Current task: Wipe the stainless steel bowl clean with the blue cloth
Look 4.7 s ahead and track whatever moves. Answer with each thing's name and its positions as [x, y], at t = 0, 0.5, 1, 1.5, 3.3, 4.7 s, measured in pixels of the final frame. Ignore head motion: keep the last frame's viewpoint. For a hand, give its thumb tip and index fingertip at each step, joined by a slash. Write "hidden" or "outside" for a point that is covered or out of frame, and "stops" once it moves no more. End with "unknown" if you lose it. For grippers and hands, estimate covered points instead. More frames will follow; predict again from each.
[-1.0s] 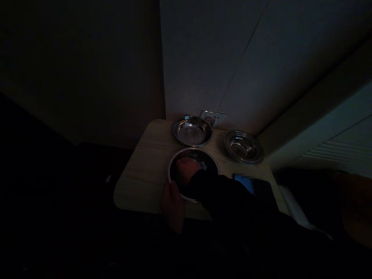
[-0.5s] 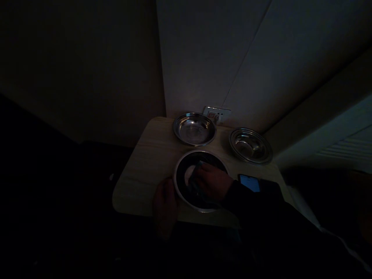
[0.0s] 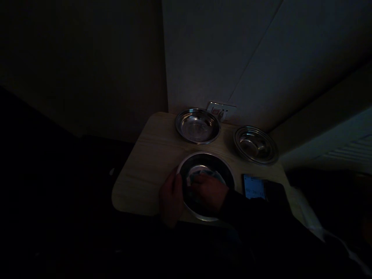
large stainless steel bowl: [206, 186] [204, 185] [202, 182] [200, 178] hidden [199, 183]
blue cloth: [196, 188] [204, 179] [207, 177] [191, 178] [181, 194] [200, 166]
left hand: [179, 175]/[181, 167] [177, 176]/[178, 169] [175, 180]/[174, 170] [174, 181]/[172, 173] unknown
right hand: [194, 191]/[193, 193] [190, 190]/[188, 189] [187, 187]/[185, 184] [187, 168]/[185, 168] [174, 171]/[169, 171] [183, 175]/[181, 174]

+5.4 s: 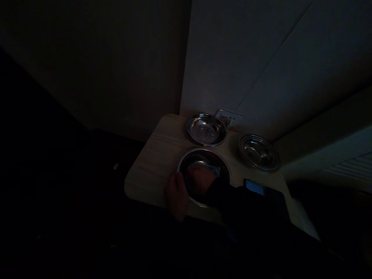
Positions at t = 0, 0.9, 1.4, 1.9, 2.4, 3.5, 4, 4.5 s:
blue cloth: [208, 170] [208, 165] [207, 164] [192, 173] [202, 180] [202, 171] [203, 173] [206, 170]
left hand: [180, 172]/[185, 171] [179, 176]/[182, 173] [178, 178]/[181, 173] [181, 180]/[182, 176] [177, 171]/[175, 171] [177, 167]/[180, 163] [177, 171]/[180, 165] [178, 174]/[180, 167]
right hand: [190, 177]/[189, 178] [189, 169]/[187, 167] [188, 167]/[186, 165] [190, 163]/[186, 161] [204, 170]/[201, 169] [191, 183]/[190, 186] [189, 180]/[188, 181] [187, 182]/[188, 180]

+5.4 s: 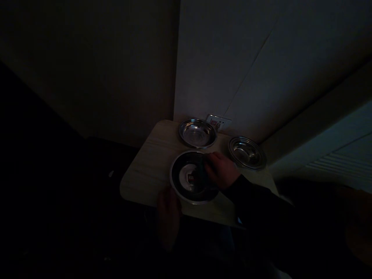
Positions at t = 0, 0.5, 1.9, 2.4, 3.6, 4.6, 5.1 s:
blue cloth: [201, 174] [191, 172] [186, 173] [189, 173] [185, 173] [199, 170] [180, 180]
right hand: [205, 163]/[203, 160] [193, 178]/[190, 172] [182, 169]/[182, 170] [183, 168]/[182, 169] [182, 170]/[181, 169] [182, 177]/[181, 176] [179, 178]/[179, 178]

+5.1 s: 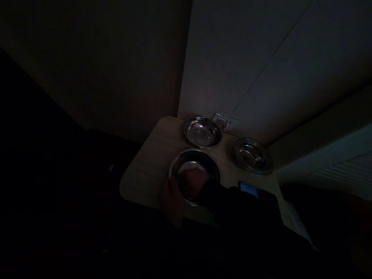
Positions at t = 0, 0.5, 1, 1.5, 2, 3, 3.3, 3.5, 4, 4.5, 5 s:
large stainless steel bowl: [195, 177] [195, 176] [194, 177] [196, 178] [194, 174] [198, 182] [199, 184] [200, 184] [198, 179] stops
blue cloth: [183, 181] [180, 174] [182, 181] [190, 176] [186, 179] [202, 166] [201, 170] [200, 175] [199, 170] [203, 166] [203, 167]
right hand: [182, 180]/[181, 179] [182, 173]/[182, 173] [183, 178]/[181, 176] [187, 168]/[186, 166] [187, 172]/[185, 171] [199, 183]/[196, 180] [198, 191]/[192, 187] [192, 194]/[188, 195] [187, 182]/[183, 182] [185, 168]/[185, 168] [185, 175]/[184, 174]

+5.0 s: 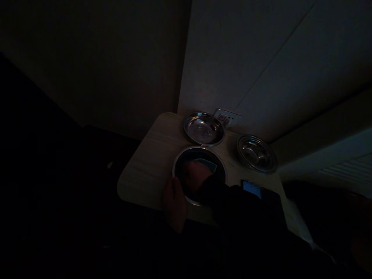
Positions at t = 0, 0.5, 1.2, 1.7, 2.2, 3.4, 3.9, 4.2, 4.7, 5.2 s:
large stainless steel bowl: [199, 176] [199, 179] [201, 181] [204, 184] [204, 184] [203, 180] [202, 176] [201, 178] [205, 183] [204, 179]
blue cloth: [205, 166] [203, 171] [206, 177] [205, 176] [204, 170] [206, 171] [205, 163] [214, 178] [209, 175] [209, 172]
left hand: [176, 177]/[180, 175] [175, 180]/[180, 179] [180, 193]/[178, 188] [182, 172]/[184, 169] [180, 174]/[184, 180] [179, 176]/[182, 172] [180, 176]/[183, 173] [180, 183]/[180, 179] [181, 175]/[183, 170] [180, 174]/[185, 175]
right hand: [186, 174]/[184, 173] [189, 187]/[184, 186] [207, 181]/[202, 178] [201, 197]/[195, 196] [192, 181]/[188, 181] [199, 193]/[195, 193] [190, 169]/[187, 168] [212, 170]/[207, 168] [201, 192]/[197, 193] [190, 180]/[189, 179]

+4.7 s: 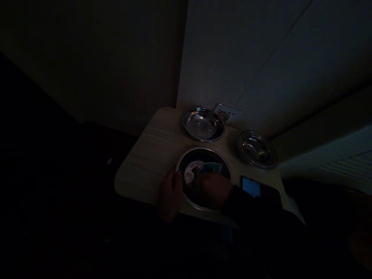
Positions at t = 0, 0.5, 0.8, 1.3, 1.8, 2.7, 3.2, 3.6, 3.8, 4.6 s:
left hand: [179, 170]/[181, 166] [179, 169]/[183, 170] [179, 171]/[183, 168] [178, 171]/[181, 167] [177, 172]/[181, 168] [177, 177]/[180, 174] [178, 178]/[182, 174] [178, 178]/[183, 176] [178, 177]/[181, 174] [177, 176]/[181, 173]
right hand: [200, 188]/[196, 189] [188, 175]/[187, 175] [196, 187]/[193, 187] [192, 183]/[190, 181] [189, 177]/[187, 175] [186, 171]/[185, 169] [187, 173]/[184, 170] [190, 186]/[188, 183] [190, 166]/[188, 163] [197, 185]/[194, 184]

